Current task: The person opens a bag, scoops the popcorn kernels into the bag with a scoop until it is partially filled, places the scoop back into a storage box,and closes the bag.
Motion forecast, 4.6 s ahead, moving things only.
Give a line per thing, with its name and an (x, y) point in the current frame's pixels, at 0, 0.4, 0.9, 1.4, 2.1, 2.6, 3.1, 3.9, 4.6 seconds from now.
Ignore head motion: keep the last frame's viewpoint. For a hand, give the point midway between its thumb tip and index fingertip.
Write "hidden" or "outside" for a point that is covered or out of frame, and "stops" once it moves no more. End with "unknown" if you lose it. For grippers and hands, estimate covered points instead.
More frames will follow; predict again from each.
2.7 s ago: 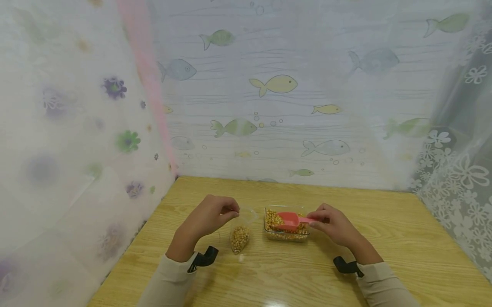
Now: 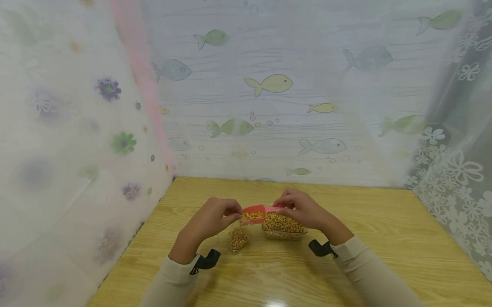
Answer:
red plastic scoop: (257, 213) (257, 213) (256, 213) (255, 213) (254, 212) (256, 209) (267, 204) (291, 211) (301, 214)
right hand: (272, 210) (271, 210) (268, 207) (266, 204) (261, 207) (265, 202) (281, 200) (307, 211) (314, 214)

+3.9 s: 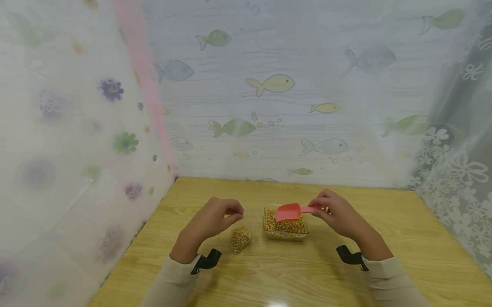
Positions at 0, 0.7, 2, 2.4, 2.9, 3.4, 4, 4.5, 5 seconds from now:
red plastic scoop: (292, 211) (302, 215) (291, 218) (288, 219) (288, 220) (295, 220) (292, 220) stops
right hand: (308, 212) (315, 214) (303, 218) (300, 218) (301, 219) (307, 219) (303, 218) stops

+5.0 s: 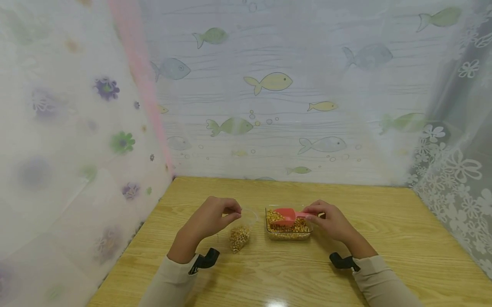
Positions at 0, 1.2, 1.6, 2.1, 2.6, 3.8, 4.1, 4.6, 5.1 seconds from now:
red plastic scoop: (288, 217) (282, 209) (272, 209) (262, 209) (256, 209) (254, 207) (253, 206) (254, 203) (264, 199)
right hand: (301, 215) (298, 208) (288, 207) (279, 205) (271, 205) (261, 198) (260, 197) (262, 196) (280, 195)

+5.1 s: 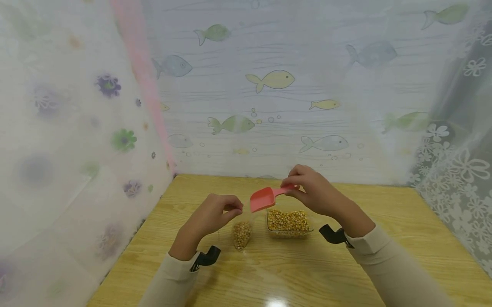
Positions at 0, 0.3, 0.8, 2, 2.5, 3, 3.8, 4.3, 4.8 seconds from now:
red plastic scoop: (265, 198) (276, 199) (295, 205) (305, 217) (300, 217) (294, 217) (294, 217) (292, 217) (291, 219)
right hand: (281, 193) (293, 196) (312, 204) (314, 214) (311, 215) (304, 217) (305, 216) (302, 216) (301, 221)

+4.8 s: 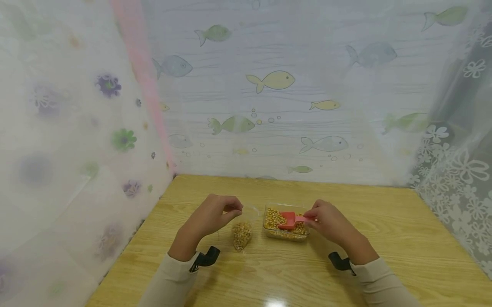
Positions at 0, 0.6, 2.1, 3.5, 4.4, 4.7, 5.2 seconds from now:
red plastic scoop: (291, 220) (293, 221) (284, 209) (262, 207) (257, 207) stops
right hand: (301, 222) (304, 221) (298, 212) (277, 205) (271, 202) stops

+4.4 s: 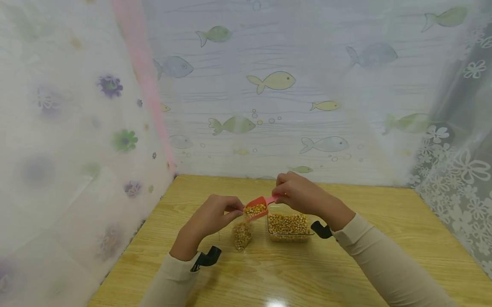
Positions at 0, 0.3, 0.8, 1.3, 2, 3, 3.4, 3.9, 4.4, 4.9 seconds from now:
red plastic scoop: (258, 207) (257, 207) (258, 207) (257, 206) (259, 204) (264, 197) (272, 200) (284, 210) (297, 218) (293, 219)
right hand: (272, 202) (271, 202) (271, 201) (269, 200) (270, 198) (278, 195) (287, 199) (298, 208) (311, 215) (305, 217)

